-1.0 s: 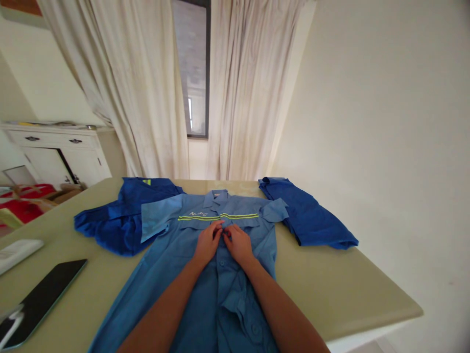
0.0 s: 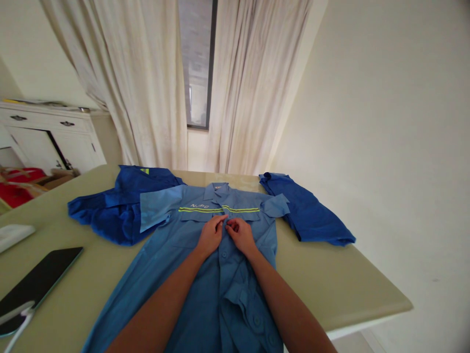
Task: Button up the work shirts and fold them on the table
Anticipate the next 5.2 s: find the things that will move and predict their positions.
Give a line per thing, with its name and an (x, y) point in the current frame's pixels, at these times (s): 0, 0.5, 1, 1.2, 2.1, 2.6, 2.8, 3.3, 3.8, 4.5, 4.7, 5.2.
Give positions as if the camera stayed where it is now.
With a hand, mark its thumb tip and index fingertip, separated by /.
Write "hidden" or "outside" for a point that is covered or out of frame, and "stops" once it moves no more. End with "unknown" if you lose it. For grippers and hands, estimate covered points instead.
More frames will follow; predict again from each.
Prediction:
light blue work shirt with yellow stripes: (215, 253) (215, 253) (216, 254) (216, 254) (216, 255) (211, 248) stops
left hand: (221, 223)/(229, 217) (220, 224)/(231, 218) (218, 225)/(228, 217) (218, 226)/(229, 218) (223, 229)/(225, 215) (220, 217)/(218, 207) (221, 216)/(222, 214) (221, 230)/(224, 231) (223, 224)/(225, 225) (226, 238)/(225, 240) (227, 238)/(226, 245) (226, 231)/(223, 239)
right hand: (228, 227)/(227, 225) (227, 226)/(226, 227) (228, 227)/(227, 224) (229, 225)/(226, 225) (231, 224)/(231, 224) (221, 245)/(221, 238) (221, 240)/(221, 236) (225, 235)/(224, 236) (226, 231)/(226, 233) (225, 240)/(230, 244) (224, 251)/(228, 253) (256, 267)/(263, 278)

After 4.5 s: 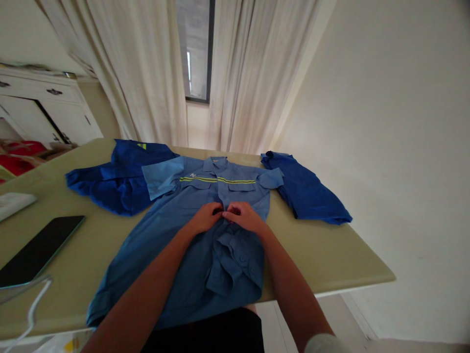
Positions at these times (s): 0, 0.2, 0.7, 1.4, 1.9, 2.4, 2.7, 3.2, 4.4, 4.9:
light blue work shirt with yellow stripes: (206, 220) (206, 220) (207, 220) (212, 224) (211, 227) (211, 227) (212, 227) (212, 227) (211, 240) (214, 239)
left hand: (224, 213)/(223, 215) (224, 212)/(223, 219) (224, 207)/(221, 214) (232, 227)/(225, 228) (232, 222)/(222, 225) (233, 221)/(221, 224) (234, 222)/(219, 225) (235, 221)/(228, 222) (225, 299)/(238, 275) (233, 212)/(240, 209)
right hand: (223, 214)/(227, 218) (221, 224)/(225, 226) (251, 239)/(257, 249) (224, 242)/(224, 239) (228, 238)/(223, 239) (228, 236)/(224, 237) (228, 236)/(225, 238) (232, 231)/(235, 232) (230, 257)/(222, 261) (233, 253)/(227, 257)

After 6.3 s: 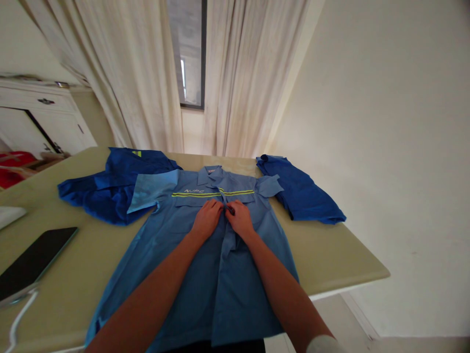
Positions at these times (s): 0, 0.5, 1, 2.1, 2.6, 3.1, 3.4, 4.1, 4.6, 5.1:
light blue work shirt with yellow stripes: (211, 242) (211, 242) (212, 243) (212, 244) (211, 242) (210, 242) (210, 243) (212, 235) stops
left hand: (221, 210)/(223, 210) (219, 210)/(223, 210) (218, 210)/(225, 209) (217, 214)/(220, 212) (220, 210)/(219, 207) (220, 213)/(224, 210) (220, 208)/(220, 205) (207, 194)/(213, 191) (219, 215)/(221, 214) (222, 222)/(224, 222)
right hand: (228, 211)/(224, 210) (226, 211)/(223, 210) (225, 212)/(223, 209) (224, 215)/(222, 214) (223, 211)/(223, 210) (223, 210)/(224, 211) (228, 207)/(224, 202) (215, 211)/(220, 207) (228, 212)/(228, 210) (229, 212)/(230, 219)

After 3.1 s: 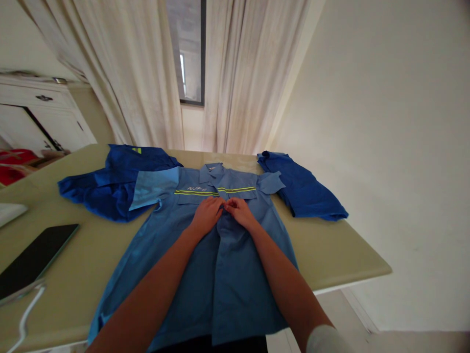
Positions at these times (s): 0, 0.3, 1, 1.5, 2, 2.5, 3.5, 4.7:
light blue work shirt with yellow stripes: (211, 239) (211, 240) (213, 232) stops
left hand: (221, 210)/(225, 207) (221, 205)/(221, 202) (208, 191)/(214, 188) (221, 212)/(222, 210) (224, 219)/(226, 219) (226, 215)/(226, 214) (225, 222)/(224, 220) (220, 217)/(223, 217)
right hand: (224, 207)/(225, 208) (230, 204)/(226, 199) (216, 208)/(222, 204) (230, 209)/(229, 207) (230, 209)/(231, 216) (229, 206)/(227, 206) (228, 214)/(231, 214) (229, 217)/(226, 217)

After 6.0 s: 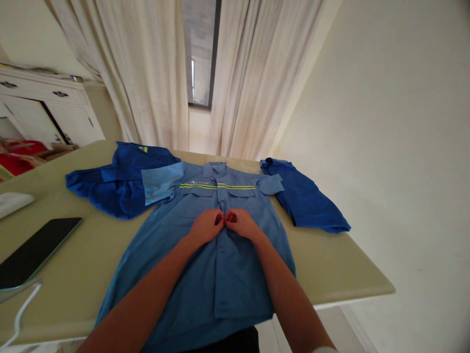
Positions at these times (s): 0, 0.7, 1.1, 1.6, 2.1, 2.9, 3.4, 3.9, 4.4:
left hand: (222, 221)/(223, 222) (220, 225)/(221, 224) (220, 222)/(219, 222) (223, 219)/(222, 221) (224, 218)/(222, 219) (223, 215)/(221, 221) (224, 221)/(219, 229) (225, 259)/(227, 260) (224, 262)/(229, 263)
right hand: (226, 225)/(224, 222) (226, 226)/(222, 224) (225, 224)/(224, 224) (225, 213)/(225, 215) (225, 216)/(224, 216) (224, 214)/(232, 220) (239, 260)/(236, 263) (237, 261)/(234, 260) (234, 262)/(233, 258)

